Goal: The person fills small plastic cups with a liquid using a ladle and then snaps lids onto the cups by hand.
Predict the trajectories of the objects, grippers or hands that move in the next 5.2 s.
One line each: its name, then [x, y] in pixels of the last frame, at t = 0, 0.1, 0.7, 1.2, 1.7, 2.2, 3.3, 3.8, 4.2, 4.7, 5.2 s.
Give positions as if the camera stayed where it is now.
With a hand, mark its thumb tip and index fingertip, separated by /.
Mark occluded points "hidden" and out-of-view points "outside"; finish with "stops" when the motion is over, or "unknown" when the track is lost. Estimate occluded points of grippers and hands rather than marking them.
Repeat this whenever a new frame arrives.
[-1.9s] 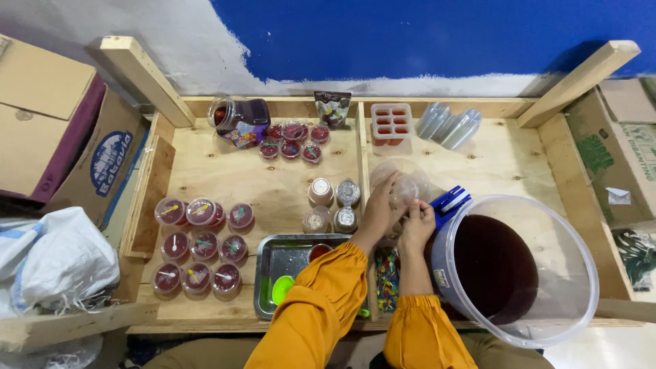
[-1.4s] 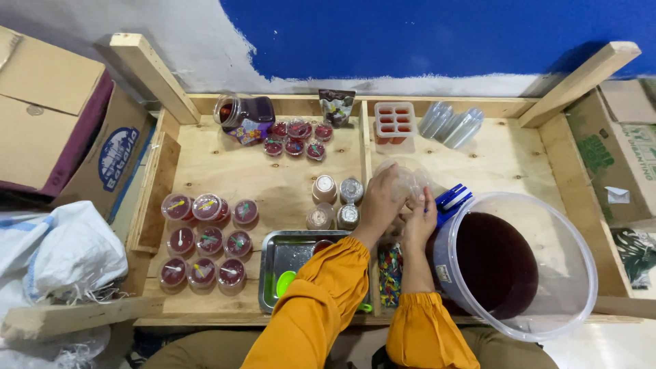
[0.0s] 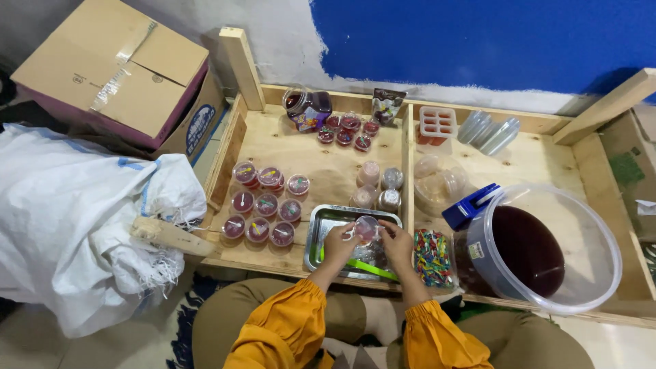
small plastic cup of red liquid: [365, 233] [365, 233] [363, 233] [364, 235] [364, 236] [366, 237] [363, 239] [365, 244] stops
clear round plastic lid: [366, 228] [365, 227] [364, 226] [363, 230] [364, 232] [365, 232] [362, 235] [365, 241] stops
left hand: [363, 237]/[354, 222] [361, 237]/[353, 221] [362, 240]/[354, 225] [357, 239]/[352, 230] [356, 236]/[355, 226] [356, 239]/[359, 224] [350, 238]/[353, 231] [352, 236]/[357, 234] [355, 240]/[358, 234] [355, 238]/[354, 238] [354, 241]/[356, 240]
right hand: [378, 229]/[379, 221] [378, 229]/[378, 220] [370, 232]/[375, 219] [368, 238]/[372, 226] [364, 244]/[374, 240] [363, 245]/[375, 224] [359, 249]/[372, 240] [367, 252]/[373, 224] [362, 253]/[363, 231] [358, 258]/[366, 231] [355, 259]/[366, 231]

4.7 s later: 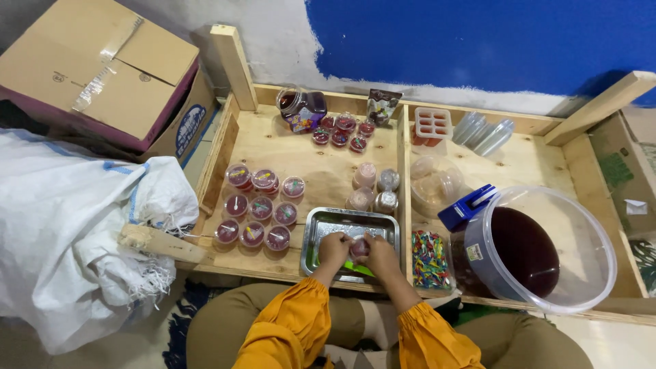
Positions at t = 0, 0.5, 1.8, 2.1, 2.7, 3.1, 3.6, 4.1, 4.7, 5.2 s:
small plastic cup of red liquid: [360, 249] [360, 249] [364, 249] [364, 249] [378, 249] [383, 258] [382, 257] [382, 261] [381, 262] [375, 262]
clear round plastic lid: [360, 247] [360, 246] [364, 247] [364, 246] [379, 245] [383, 255] [382, 255] [383, 260] [382, 261] [375, 260]
left hand: [353, 242]/[352, 241] [352, 245]/[354, 243] [355, 250]/[352, 246] [358, 249]/[353, 246] [370, 246]/[365, 240] [373, 251]/[371, 243] [372, 247]/[371, 241] [373, 248]/[373, 247] [372, 247]/[373, 249] [369, 240]/[364, 251]
right hand: [356, 262]/[365, 234] [354, 263]/[365, 234] [364, 262]/[370, 235] [354, 260]/[371, 235] [365, 260]/[383, 229] [391, 229]/[388, 245] [383, 228]/[380, 241] [384, 234]/[375, 253] [381, 235]/[375, 247] [374, 237]/[371, 249]

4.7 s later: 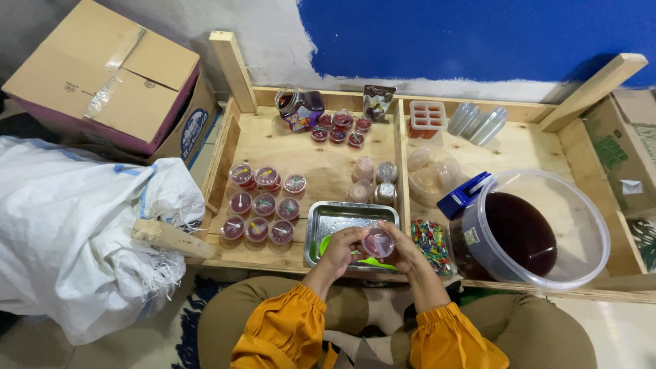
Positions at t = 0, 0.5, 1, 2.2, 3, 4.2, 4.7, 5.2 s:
small plastic cup of red liquid: [377, 244] [372, 245] [370, 247] [365, 228] [370, 223] [372, 227] [376, 225] [379, 230]
clear round plastic lid: [378, 243] [372, 243] [370, 246] [365, 223] [370, 218] [372, 223] [377, 221] [380, 226]
left hand: [368, 230]/[369, 232] [365, 224]/[361, 235] [366, 228]/[360, 236] [353, 215]/[354, 219] [371, 228]/[359, 210] [362, 219]/[361, 214] [372, 225]/[366, 212] [377, 233]/[368, 218]
right hand: [376, 218]/[372, 231] [370, 221]/[368, 234] [368, 220]/[364, 235] [373, 226]/[369, 231] [376, 225]/[373, 227] [377, 230]/[374, 233] [388, 212]/[377, 227] [392, 210]/[375, 230]

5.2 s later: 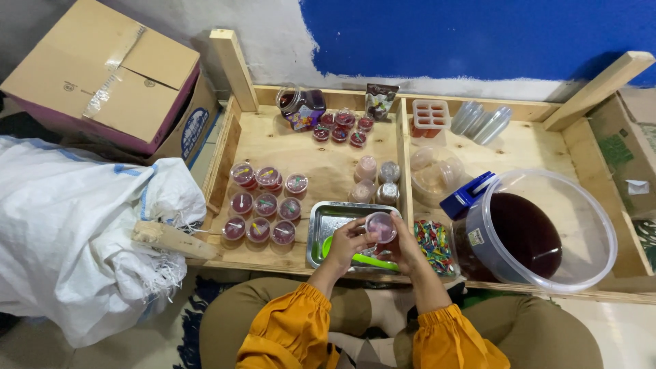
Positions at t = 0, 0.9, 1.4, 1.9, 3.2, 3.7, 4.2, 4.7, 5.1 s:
clear round plastic lid: [381, 227] [386, 240] [380, 240] [378, 240] [381, 225] [383, 226] [382, 226] [380, 225] [373, 219]
left hand: [378, 233]/[369, 218] [379, 241]/[378, 228] [372, 226]/[373, 231] [370, 224]/[370, 229] [382, 237]/[371, 216] [383, 237]/[373, 216] [383, 237]/[373, 217] [383, 235]/[372, 214] [381, 232]/[369, 209]
right hand: [393, 211]/[376, 230] [383, 218]/[380, 233] [379, 220]/[380, 233] [376, 219]/[378, 232] [426, 232]/[429, 231] [426, 238]/[425, 237] [430, 231]/[428, 230] [400, 210]/[404, 204] [376, 223]/[375, 221]

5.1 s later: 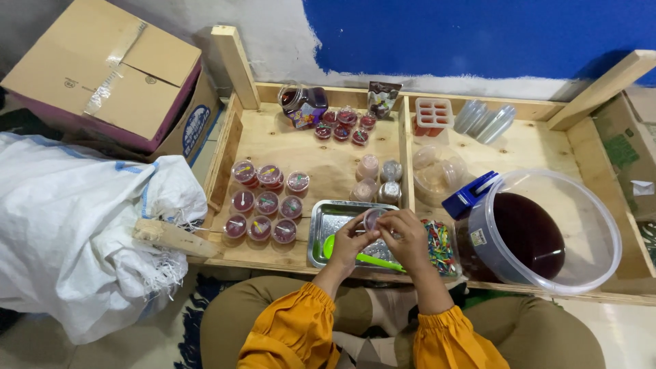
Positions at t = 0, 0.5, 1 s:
right hand: [378, 224]/[378, 223] [377, 228]/[374, 226] [387, 215]/[388, 210]

